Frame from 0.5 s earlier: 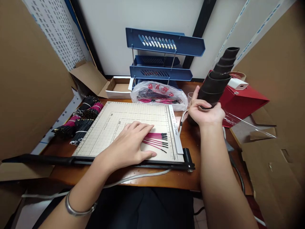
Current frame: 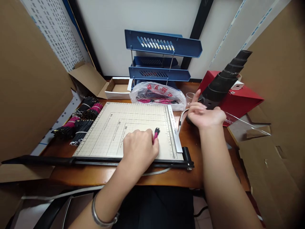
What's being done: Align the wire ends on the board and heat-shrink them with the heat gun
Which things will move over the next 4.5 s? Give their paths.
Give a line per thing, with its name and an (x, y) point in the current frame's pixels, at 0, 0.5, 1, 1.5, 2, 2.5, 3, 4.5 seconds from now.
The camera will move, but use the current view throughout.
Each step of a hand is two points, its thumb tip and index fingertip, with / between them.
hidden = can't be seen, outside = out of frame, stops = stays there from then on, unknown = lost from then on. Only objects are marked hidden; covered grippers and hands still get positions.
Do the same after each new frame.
black heat gun: (213, 95) (210, 101) stops
left hand: (154, 138)/(150, 143) (158, 149)/(150, 147) (155, 139)/(150, 145) (148, 138)/(145, 143) (146, 137)/(145, 140) (153, 139)/(148, 141) (155, 140)/(149, 143) (152, 141)/(146, 141)
right hand: (216, 105)/(201, 96) (158, 134)/(156, 128) (158, 134)/(160, 131) (161, 137)/(166, 133) (158, 138)/(166, 126) (160, 137)/(168, 124) (163, 139)/(169, 123) (162, 141)/(168, 125)

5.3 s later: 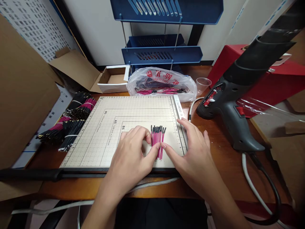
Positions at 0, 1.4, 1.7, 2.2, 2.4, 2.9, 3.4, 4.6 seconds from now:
bundle of pink wires with black tips: (158, 141) (146, 132) (151, 131) (156, 83) (153, 85) (151, 87) hidden hidden
left hand: (156, 143)/(148, 147) (134, 135)/(134, 136) (136, 131)/(140, 138) (149, 91)/(151, 90) (153, 91)/(154, 87) (148, 96)/(146, 92) (149, 95)/(147, 91) (160, 93)/(158, 89)
right hand: (163, 143)/(176, 121) (173, 140)/(182, 122) stops

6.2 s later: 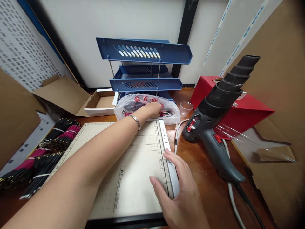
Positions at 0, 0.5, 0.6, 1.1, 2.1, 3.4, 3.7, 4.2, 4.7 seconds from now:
small bunch of pink wires: hidden hidden (162, 107) (151, 152) (144, 154) stops
left hand: (162, 117)/(159, 114) (161, 113)/(159, 112) (159, 108)/(159, 111) (140, 152)/(141, 159) (161, 111)/(158, 109) (164, 116)/(162, 113) (164, 117)/(161, 115) (163, 118)/(160, 116) (161, 112)/(159, 112)
right hand: (158, 176)/(165, 156) (159, 176)/(165, 157) (159, 176)/(165, 157) (161, 175)/(166, 157) (152, 178)/(163, 158) stops

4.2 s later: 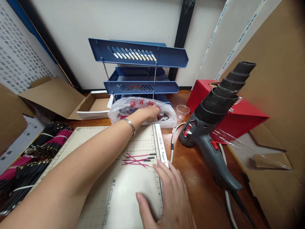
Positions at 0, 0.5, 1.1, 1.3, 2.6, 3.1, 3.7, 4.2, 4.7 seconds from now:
few pink wires with black sleeves: hidden (161, 111) (145, 155) (139, 153) stops
left hand: (159, 122)/(157, 119) (158, 116)/(155, 116) (137, 152)/(136, 159) (147, 147)/(146, 145) (164, 118)/(160, 117) (163, 118)/(160, 116) (164, 117)/(161, 115) (170, 119)/(169, 115) (171, 116)/(169, 115)
right hand: (144, 191)/(156, 167) (144, 191)/(156, 167) (144, 193)/(155, 169) (144, 193)/(155, 168) (162, 172)/(161, 161) (165, 178)/(165, 166) (166, 180)/(167, 168) (167, 181)/(168, 170) (169, 183)/(171, 169)

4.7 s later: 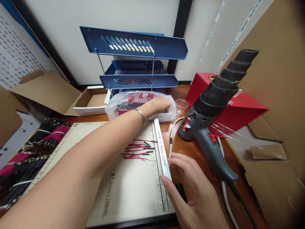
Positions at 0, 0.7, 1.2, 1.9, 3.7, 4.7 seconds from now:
left hand: (170, 111)/(167, 110) (167, 114)/(164, 111) (165, 114)/(163, 110) (153, 116)/(156, 117) (135, 147)/(138, 146) (135, 146)/(137, 147)
right hand: (167, 175)/(169, 162) (164, 180)/(165, 168) (165, 180)/(166, 168) (166, 169)/(166, 159) (146, 122)/(146, 119) (146, 118)/(149, 119)

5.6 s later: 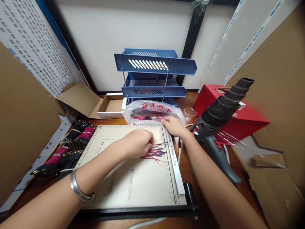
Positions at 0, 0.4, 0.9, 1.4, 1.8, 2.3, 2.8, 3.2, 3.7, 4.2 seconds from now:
single pink wire: (158, 144) (159, 135) (161, 144) (161, 148) (163, 122) hidden hidden hidden hidden hidden
left hand: (149, 145)/(150, 148) (150, 136)/(151, 138) (151, 145)/(152, 147) (152, 146)/(151, 149) (154, 128)/(156, 127) (165, 121)/(162, 119) (166, 114)/(167, 114) (160, 145)/(164, 148) (151, 162)/(154, 161) (169, 196)/(163, 166)
right hand: (159, 121)/(161, 123) (174, 147)/(170, 139) (170, 146)/(168, 145) (178, 157)/(176, 155) (181, 161)/(179, 158) (183, 164)/(181, 161) (177, 145)/(174, 143) (172, 147)/(170, 145) (165, 146)/(162, 149) (172, 161)/(171, 164)

